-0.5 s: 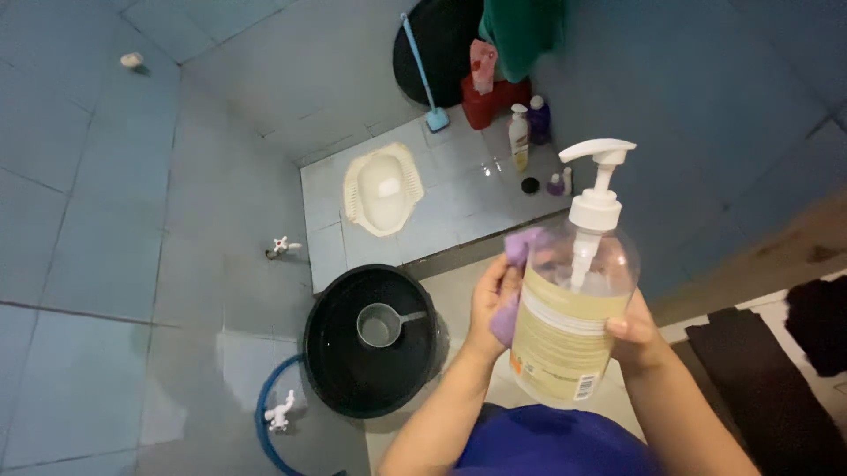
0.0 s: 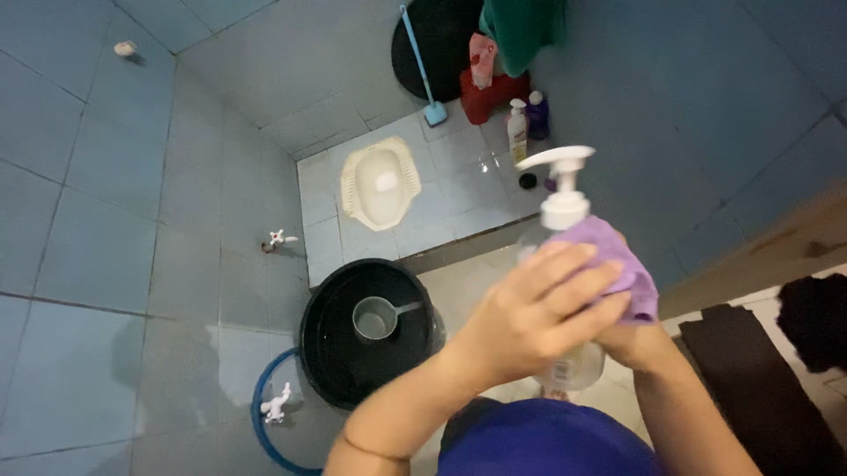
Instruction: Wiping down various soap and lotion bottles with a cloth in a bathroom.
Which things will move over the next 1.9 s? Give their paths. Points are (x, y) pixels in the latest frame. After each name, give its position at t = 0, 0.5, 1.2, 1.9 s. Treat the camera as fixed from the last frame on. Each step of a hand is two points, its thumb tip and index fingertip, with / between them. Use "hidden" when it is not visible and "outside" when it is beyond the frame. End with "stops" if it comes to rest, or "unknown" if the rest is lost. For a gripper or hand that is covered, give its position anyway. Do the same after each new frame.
large clear pump bottle with yellow label: (566, 280) (579, 284) (623, 293) (503, 260)
purple cloth: (611, 264) (531, 276) (537, 363) (453, 303)
left hand: (588, 311)/(615, 286) (539, 296)/(546, 292) (507, 309)/(541, 299) (459, 265)/(479, 275)
right hand: (562, 312)/(573, 243) (589, 332)/(597, 224) (576, 318)/(680, 278) (551, 237)/(541, 205)

